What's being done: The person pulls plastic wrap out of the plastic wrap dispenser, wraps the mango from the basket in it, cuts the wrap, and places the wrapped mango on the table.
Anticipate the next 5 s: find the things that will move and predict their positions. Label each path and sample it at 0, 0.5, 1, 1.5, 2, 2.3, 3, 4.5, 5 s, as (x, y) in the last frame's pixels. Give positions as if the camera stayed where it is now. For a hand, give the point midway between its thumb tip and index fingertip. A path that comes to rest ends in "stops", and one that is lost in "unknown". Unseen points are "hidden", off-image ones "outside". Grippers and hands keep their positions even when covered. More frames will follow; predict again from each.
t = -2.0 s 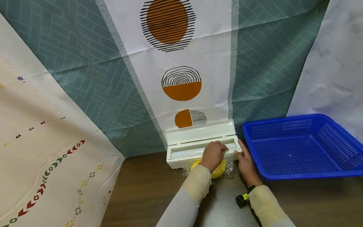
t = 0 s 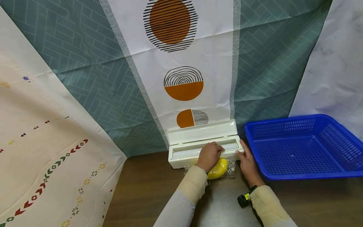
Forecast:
left hand: (221, 150) (220, 151) (218, 151) (218, 151) (217, 151) (217, 151) (215, 152) (213, 152) (211, 152)

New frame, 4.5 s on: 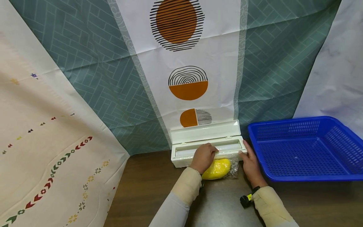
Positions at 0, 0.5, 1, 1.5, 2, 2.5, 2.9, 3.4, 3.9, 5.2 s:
left hand: (216, 152) (214, 152) (212, 153) (211, 153) (210, 153) (209, 153) (209, 154) (209, 154) (207, 154) (202, 154)

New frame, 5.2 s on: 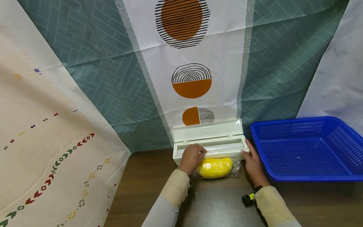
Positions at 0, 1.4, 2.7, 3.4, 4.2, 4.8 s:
left hand: (204, 153) (202, 153) (199, 154) (196, 154) (193, 154) (192, 155)

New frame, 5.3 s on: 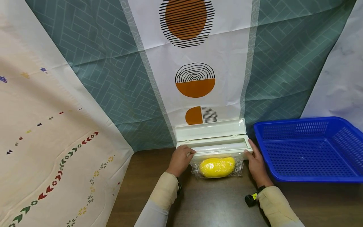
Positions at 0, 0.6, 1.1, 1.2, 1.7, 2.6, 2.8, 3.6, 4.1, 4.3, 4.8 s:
left hand: (194, 154) (192, 155) (188, 155) (188, 155) (187, 155) (184, 155) (184, 155) (181, 156) (180, 154) (180, 154) (177, 153)

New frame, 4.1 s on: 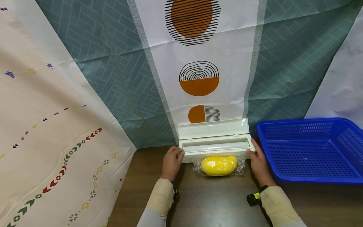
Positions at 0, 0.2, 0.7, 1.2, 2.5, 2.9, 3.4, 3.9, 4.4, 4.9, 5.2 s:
left hand: (183, 152) (182, 152) (179, 151) (207, 165) (196, 161) (195, 162) (191, 163) (189, 161) (211, 167) (214, 172) (213, 173)
right hand: (250, 143) (249, 143) (250, 142) (250, 142) (222, 159) (219, 164) (219, 165) (218, 166) (218, 168) (218, 170) (217, 171)

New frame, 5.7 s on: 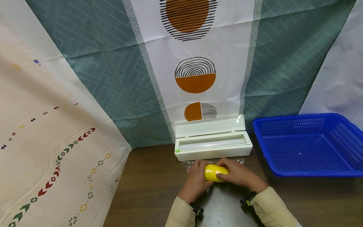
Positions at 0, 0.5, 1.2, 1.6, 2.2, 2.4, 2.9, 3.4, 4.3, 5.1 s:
left hand: (209, 173) (211, 174) (210, 175) (208, 170) (205, 163) (211, 161) (216, 163) (215, 163) (216, 167) (214, 174)
right hand: (215, 172) (216, 170) (217, 171) (217, 165) (208, 169) (208, 168) stops

